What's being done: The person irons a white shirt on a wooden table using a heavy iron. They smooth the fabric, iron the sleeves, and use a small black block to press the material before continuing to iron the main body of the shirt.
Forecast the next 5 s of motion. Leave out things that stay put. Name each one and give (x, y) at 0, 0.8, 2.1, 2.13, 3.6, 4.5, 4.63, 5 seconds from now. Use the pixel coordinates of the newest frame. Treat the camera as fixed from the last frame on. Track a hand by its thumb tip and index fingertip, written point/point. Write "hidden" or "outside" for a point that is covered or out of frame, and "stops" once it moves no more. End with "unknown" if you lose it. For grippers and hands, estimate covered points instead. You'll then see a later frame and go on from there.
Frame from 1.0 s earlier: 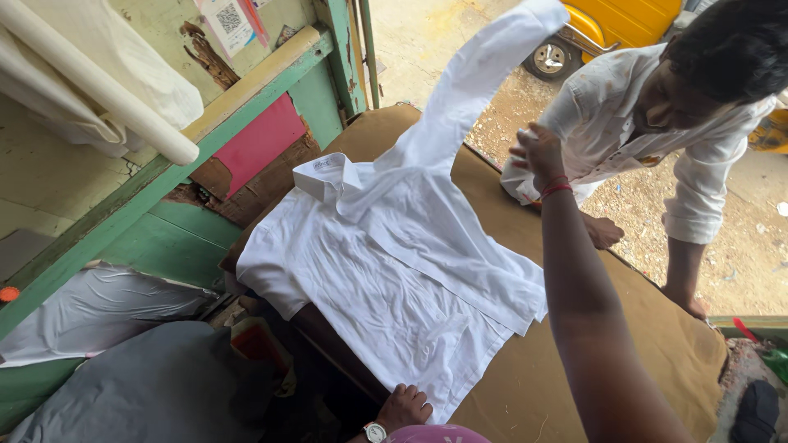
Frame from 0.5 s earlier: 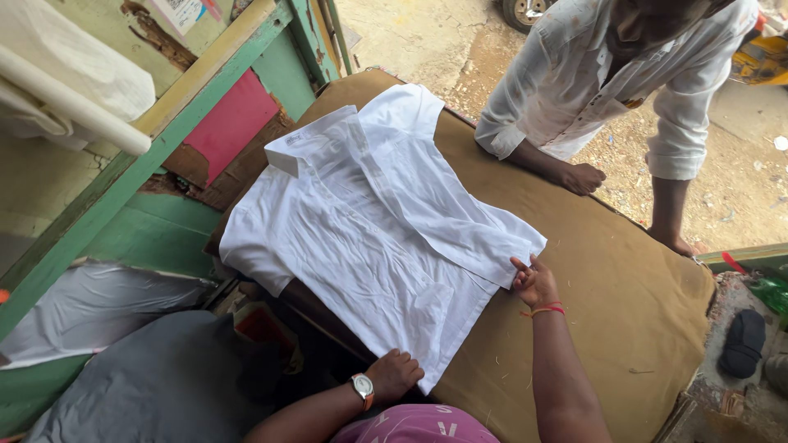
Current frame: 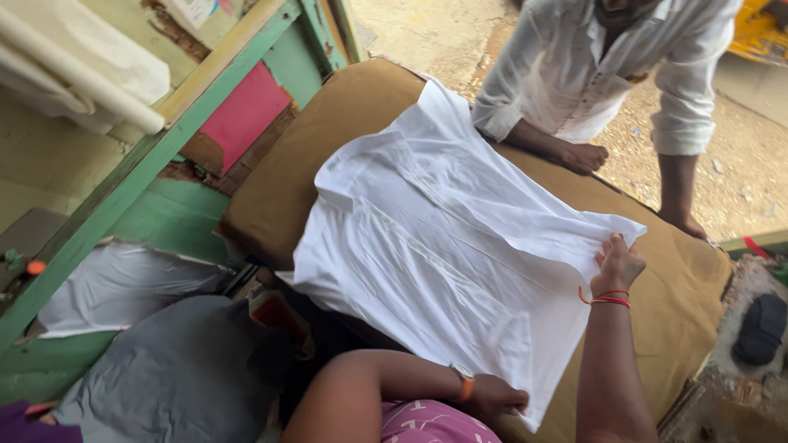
white shirt: (456, 240) (466, 266) (457, 271) (457, 271) (467, 258) (464, 256) (469, 258) (455, 252)
left hand: (512, 424)/(520, 411) (426, 190)/(419, 180) (420, 159)/(413, 152) (420, 159)/(412, 152) (346, 228)/(338, 235) (342, 233)/(330, 236) (355, 224)/(350, 217) (498, 294)/(490, 260)
right hand: (609, 234)/(624, 231) (644, 258)/(644, 260) (625, 246)/(631, 254) (626, 248)/(630, 255) (559, 393)/(559, 407) (562, 415)/(574, 420) (578, 379)/(581, 378) (503, 253)/(522, 234)

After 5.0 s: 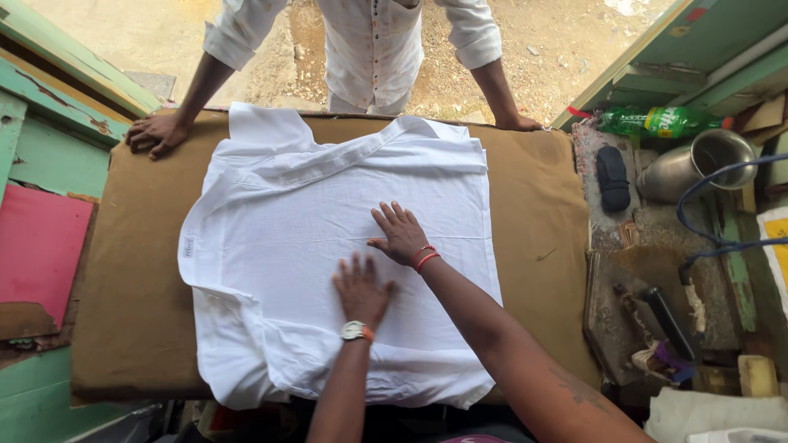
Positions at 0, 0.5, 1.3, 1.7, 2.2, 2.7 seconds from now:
white shirt: (345, 252) (342, 254) (360, 245) (360, 245) (381, 227) (389, 221)
heavy metal iron with black handle: (650, 326) (650, 326) (659, 303) (487, 276) (302, 271) (263, 247)
left hand: (393, 280)/(367, 253) (526, 321)/(514, 285) (539, 280)/(523, 248) (316, 256)/(314, 253) (191, 245)/(191, 251) (205, 245)/(206, 253)
right hand: (373, 240)/(379, 209) (463, 173)/(466, 157) (640, 298)/(650, 296) (482, 290)/(478, 271) (260, 272)/(260, 232) (219, 207)/(242, 183)

